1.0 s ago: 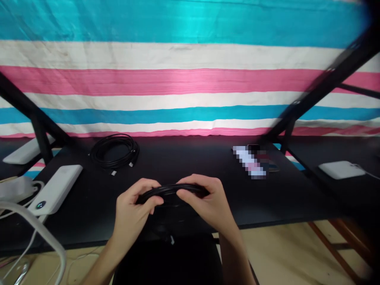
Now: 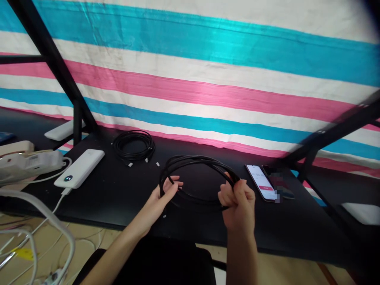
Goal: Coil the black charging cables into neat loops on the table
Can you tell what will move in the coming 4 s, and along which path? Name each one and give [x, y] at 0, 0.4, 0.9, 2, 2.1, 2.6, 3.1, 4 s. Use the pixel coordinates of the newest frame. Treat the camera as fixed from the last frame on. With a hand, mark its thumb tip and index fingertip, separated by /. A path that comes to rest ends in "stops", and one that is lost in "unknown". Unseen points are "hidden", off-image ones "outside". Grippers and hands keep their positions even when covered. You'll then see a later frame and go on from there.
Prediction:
short black cable with silver plugs: [199, 180] [188, 184] [209, 196] [202, 186] [198, 184] [190, 186] [193, 182] [190, 179]
left hand: [176, 184]/[179, 179] [163, 177]/[168, 194] [178, 204]/[182, 206] [183, 186]/[186, 193] [179, 183]/[181, 192] [167, 178]/[174, 186] [168, 177]/[168, 185] [174, 175]/[171, 178]
right hand: [240, 179]/[224, 176] [213, 176]/[209, 167] [233, 189]/[233, 181] [227, 183]/[223, 169] [224, 182]/[218, 170] [207, 180]/[204, 170] [217, 176]/[213, 166] [213, 171]/[204, 171]

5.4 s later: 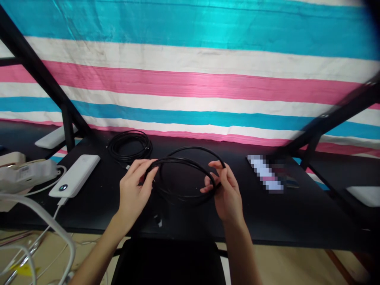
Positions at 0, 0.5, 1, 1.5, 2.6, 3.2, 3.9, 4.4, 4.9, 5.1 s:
short black cable with silver plugs: [187, 176] [220, 177] [215, 179] [216, 180] [205, 186] [214, 188] [209, 198] [191, 181] [195, 187] [197, 186]
left hand: [156, 170]/[158, 162] [132, 181]/[134, 183] [165, 188]/[161, 207] [173, 198]/[176, 193] [157, 172]/[167, 169] [137, 187]/[128, 181] [122, 170]/[122, 178] [198, 176]/[197, 177] [174, 170]/[176, 176] [178, 175]/[173, 186]
right hand: [223, 166]/[214, 164] [264, 168]/[261, 169] [252, 169]/[241, 163] [266, 179]/[252, 172] [245, 178]/[238, 190] [327, 186]/[303, 191] [322, 190]/[308, 195] [213, 185]/[202, 176] [213, 187]/[215, 183] [206, 187]/[209, 172]

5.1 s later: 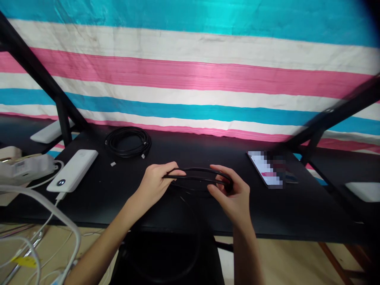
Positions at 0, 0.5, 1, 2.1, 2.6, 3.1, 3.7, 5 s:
short black cable with silver plugs: [196, 182] [203, 186] [209, 175] [195, 184] [186, 172] [188, 168] [184, 190] [201, 172]
left hand: [177, 170]/[172, 182] [179, 192]/[179, 163] [166, 188]/[168, 188] [192, 180]/[194, 164] [160, 151]/[159, 159] [162, 165]/[156, 184] [171, 163]/[172, 182] [171, 167]/[171, 183]
right hand: [206, 183]/[209, 168] [216, 179]/[216, 174] [221, 181]/[225, 177] [196, 192]/[196, 182] [206, 179]/[200, 181] [220, 167]/[216, 173] unknown

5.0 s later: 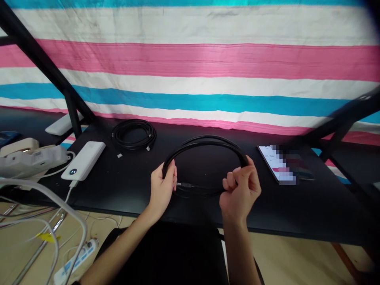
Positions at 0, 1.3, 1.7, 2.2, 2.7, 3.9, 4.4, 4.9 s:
short black cable with silver plugs: [205, 165] [218, 163] [218, 164] [208, 164] [197, 168] [197, 160] [191, 171] [192, 179]
left hand: [175, 159]/[175, 175] [176, 168]/[181, 166] [183, 180]/[183, 170] [192, 190]/[186, 170] [166, 173]/[156, 152] [166, 166]/[175, 163] [164, 162]/[170, 152] [177, 166]/[182, 160]
right hand: [248, 161]/[241, 155] [259, 172]/[253, 188] [264, 172]/[256, 190] [250, 168]/[246, 187] [232, 166]/[228, 175] [236, 163]/[230, 163] [223, 168]/[216, 163] [215, 172]/[212, 157]

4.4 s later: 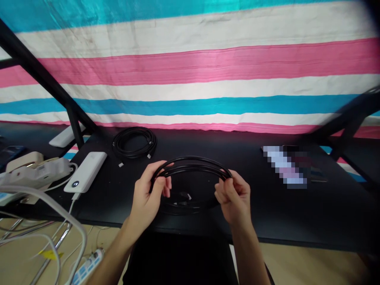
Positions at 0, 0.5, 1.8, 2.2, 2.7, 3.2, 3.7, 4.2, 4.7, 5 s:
short black cable with silver plugs: [191, 182] [192, 193] [189, 189] [184, 186] [176, 179] [174, 166] [176, 144] [183, 146] [182, 149] [178, 158]
left hand: [164, 174]/[169, 163] [177, 177]/[182, 169] [177, 183]/[185, 171] [186, 182]/[193, 171] [180, 176]/[182, 192] [186, 175]/[187, 172] [150, 135]/[154, 150] [174, 148]/[185, 167] [174, 149]/[171, 152] [166, 144]/[162, 140]
right hand: [225, 178]/[218, 173] [217, 182]/[213, 166] [213, 182]/[206, 178] [198, 182]/[190, 166] [197, 180]/[187, 177] [197, 163]/[189, 158] [202, 139]/[204, 156] [201, 148]/[210, 163] [199, 146]/[210, 157] [193, 150]/[201, 157]

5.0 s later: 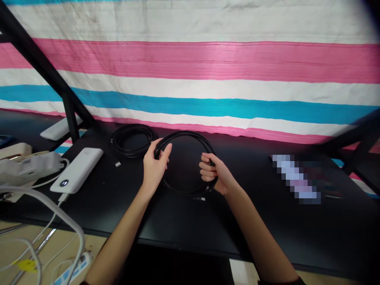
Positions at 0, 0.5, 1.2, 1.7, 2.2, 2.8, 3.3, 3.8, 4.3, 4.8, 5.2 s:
short black cable with silver plugs: [185, 162] [184, 165] [186, 189] [186, 190] [200, 152] [195, 153] [194, 151] stops
left hand: [170, 145]/[166, 140] [167, 143]/[168, 146] [180, 159]/[182, 157] [183, 160]/[180, 158] [184, 157]/[183, 159] [186, 157]/[180, 159] [185, 162]/[181, 152] [175, 154]/[173, 151] [165, 152]/[163, 150] stops
right hand: [201, 153]/[209, 162] [199, 154]/[210, 165] [191, 162]/[189, 155] [193, 161]/[190, 163] [227, 140]/[223, 149] [211, 153]/[212, 149] unknown

